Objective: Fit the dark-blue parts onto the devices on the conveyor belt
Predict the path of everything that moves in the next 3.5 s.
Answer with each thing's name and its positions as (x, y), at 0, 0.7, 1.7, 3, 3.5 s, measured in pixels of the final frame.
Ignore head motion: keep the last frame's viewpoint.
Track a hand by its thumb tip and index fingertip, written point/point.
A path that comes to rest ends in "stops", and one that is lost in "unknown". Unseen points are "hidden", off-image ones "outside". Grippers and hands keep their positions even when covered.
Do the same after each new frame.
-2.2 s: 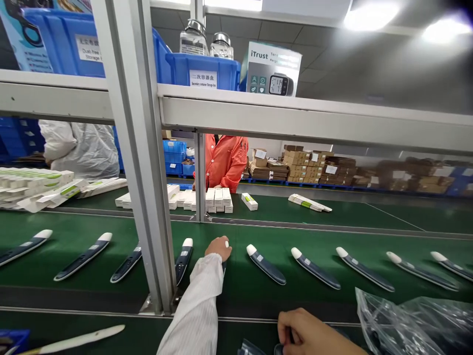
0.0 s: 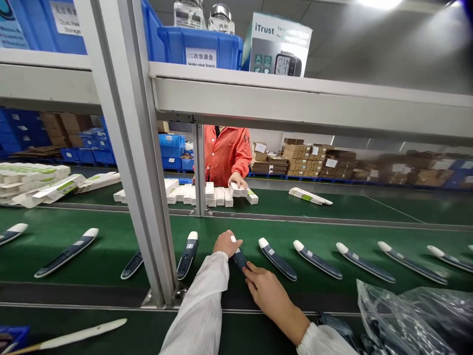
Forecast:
blue and white device: (238, 255) (319, 259) stops
blue and white device: (188, 254) hidden (234, 253) (274, 255) (274, 255)
blue and white device: (134, 263) (134, 263) (134, 263) (224, 255) (237, 255)
dark-blue cover: (244, 266) (330, 268) stops
dark-blue cover: hidden outside (238, 265) (281, 266) (281, 266)
dark-blue cover: hidden hidden hidden (297, 339) (259, 281)
left hand: (240, 241)/(235, 241) (230, 224)/(224, 217) (233, 235)/(227, 237) (222, 233)/(219, 235) (232, 238)/(231, 239)
right hand: (251, 281)/(241, 270) (283, 346)/(279, 332) (236, 282)/(229, 268) (305, 329)/(302, 327) (258, 287)/(256, 280)

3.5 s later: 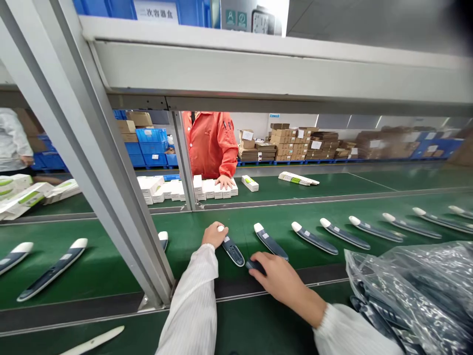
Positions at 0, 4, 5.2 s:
blue and white device: hidden (265, 243) (305, 241)
dark-blue cover: hidden (440, 321) (326, 250)
right hand: (255, 271)/(252, 265) (308, 293)/(301, 288) (303, 272)/(294, 259)

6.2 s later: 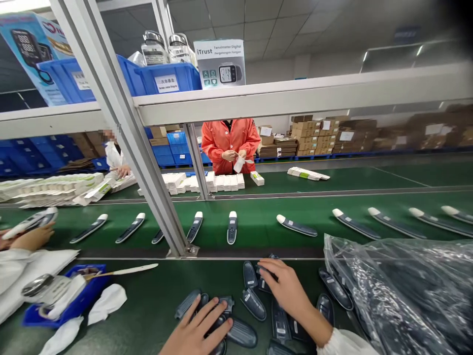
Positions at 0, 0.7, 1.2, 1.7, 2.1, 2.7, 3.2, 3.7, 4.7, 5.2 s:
blue and white device: (232, 228) (232, 228) (251, 225) (259, 226) (364, 210) stops
blue and white device: (195, 227) (195, 227) (195, 227) (195, 227) (195, 227) (195, 227) (195, 227) (195, 227) (195, 227) (291, 212)
blue and white device: hidden (192, 209) (192, 209) (192, 209) (192, 209) (192, 209) (216, 222) (229, 229) (294, 213) (294, 213)
dark-blue cover: hidden (277, 241) (257, 220) (255, 224) (292, 220) stops
dark-blue cover: hidden hidden hidden hidden hidden (260, 278) (287, 259) (264, 237) (295, 219) (295, 219)
dark-blue cover: hidden hidden hidden hidden hidden hidden (274, 277) (274, 277) (271, 275) (295, 226)
bunch of dark-blue covers: (225, 320) (258, 297) (258, 297) (258, 297) (258, 297) (258, 297) (258, 297) hidden hidden hidden
left hand: outside/(233, 319) (245, 209)/(240, 204) (251, 218)/(247, 215) (261, 218)/(255, 216) (259, 221)/(259, 212) (210, 265)/(215, 269) (225, 209)/(222, 205) (230, 219)/(226, 213) (255, 208)/(250, 204) (293, 214)/(289, 211)
right hand: (263, 270)/(256, 265) (275, 263)/(266, 254) (268, 239)/(266, 230) (271, 242)/(266, 231) (277, 262)/(270, 251) (274, 275)/(271, 272) (286, 258)/(283, 246) (271, 244)/(266, 240) (271, 275)/(261, 264) (298, 230)/(296, 224)

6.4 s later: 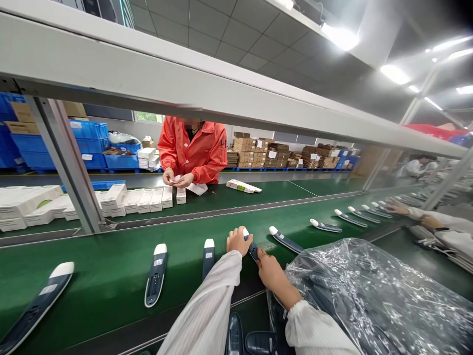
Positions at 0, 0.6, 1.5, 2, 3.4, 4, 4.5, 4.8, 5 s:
blue and white device: (251, 247) (259, 257) (259, 257) (259, 257) (259, 257) (259, 257) hidden hidden hidden
blue and white device: (156, 275) (156, 275) (168, 279) (119, 310) stops
blue and white device: hidden outside outside outside (57, 316) (77, 309) (77, 315) stops
dark-blue cover: (256, 254) (271, 264) (271, 264) (271, 264) hidden hidden hidden hidden hidden
dark-blue cover: hidden outside (189, 281) (121, 328) (121, 328) (121, 328) (121, 328) hidden hidden
dark-blue cover: hidden hidden hidden hidden hidden (79, 323) (75, 333) stops
left hand: (250, 235)/(246, 231) (184, 238)/(182, 231) (205, 248)/(199, 248) (149, 245)/(148, 240) (125, 261)/(126, 265) (150, 258)/(145, 264) (107, 248)/(107, 243) (88, 269)/(86, 267) (101, 263)/(101, 269)
right hand: (259, 261)/(255, 249) outside/(215, 345) (212, 279)/(208, 265) outside unknown

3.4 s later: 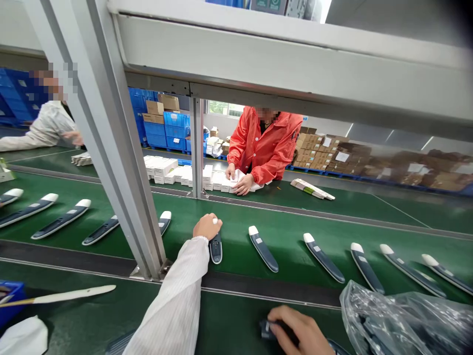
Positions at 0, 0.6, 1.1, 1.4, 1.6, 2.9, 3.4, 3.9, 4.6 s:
blue and white device: (215, 243) (225, 243) (242, 248) stops
blue and white device: (163, 224) (163, 224) (163, 224) (187, 236) (198, 241) (336, 259) stops
blue and white device: hidden hidden hidden hidden hidden (179, 236) (195, 225) (212, 240) (225, 237)
dark-blue cover: hidden (229, 253) (248, 260) (248, 260) (248, 260) (248, 260) hidden hidden hidden
dark-blue cover: hidden hidden hidden hidden hidden hidden hidden (252, 316) (227, 249)
left hand: (218, 221)/(217, 224) (235, 225)/(230, 228) (212, 208)/(209, 204) (199, 218)/(196, 216) (205, 217)/(204, 221) (229, 214)/(226, 215) (197, 218)/(195, 214) (214, 221)/(213, 217) (229, 224)/(228, 220)

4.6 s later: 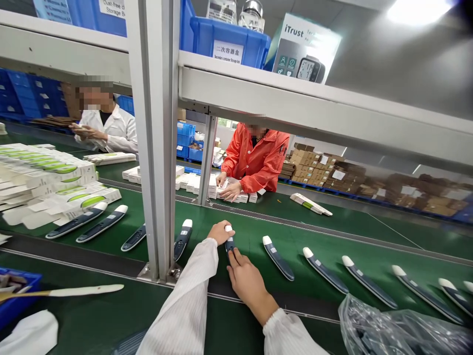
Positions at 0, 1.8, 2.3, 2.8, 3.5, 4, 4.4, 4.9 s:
blue and white device: (230, 244) (363, 271) stops
blue and white device: (182, 240) (182, 240) (182, 240) (182, 240) (182, 240) (278, 257) (306, 262) (306, 262)
dark-blue cover: (232, 254) (377, 280) stops
dark-blue cover: hidden hidden hidden hidden (367, 341) (292, 268) (313, 275) (313, 275)
dark-blue cover: hidden hidden hidden hidden hidden hidden (286, 320) (290, 309)
bunch of dark-blue covers: hidden outside outside outside (267, 347) stops
left hand: (233, 232)/(232, 228) outside outside/(202, 322) outside/(251, 329) (263, 237)/(257, 227) (274, 246)/(269, 237) (272, 234)/(266, 219) (258, 240)/(254, 232)

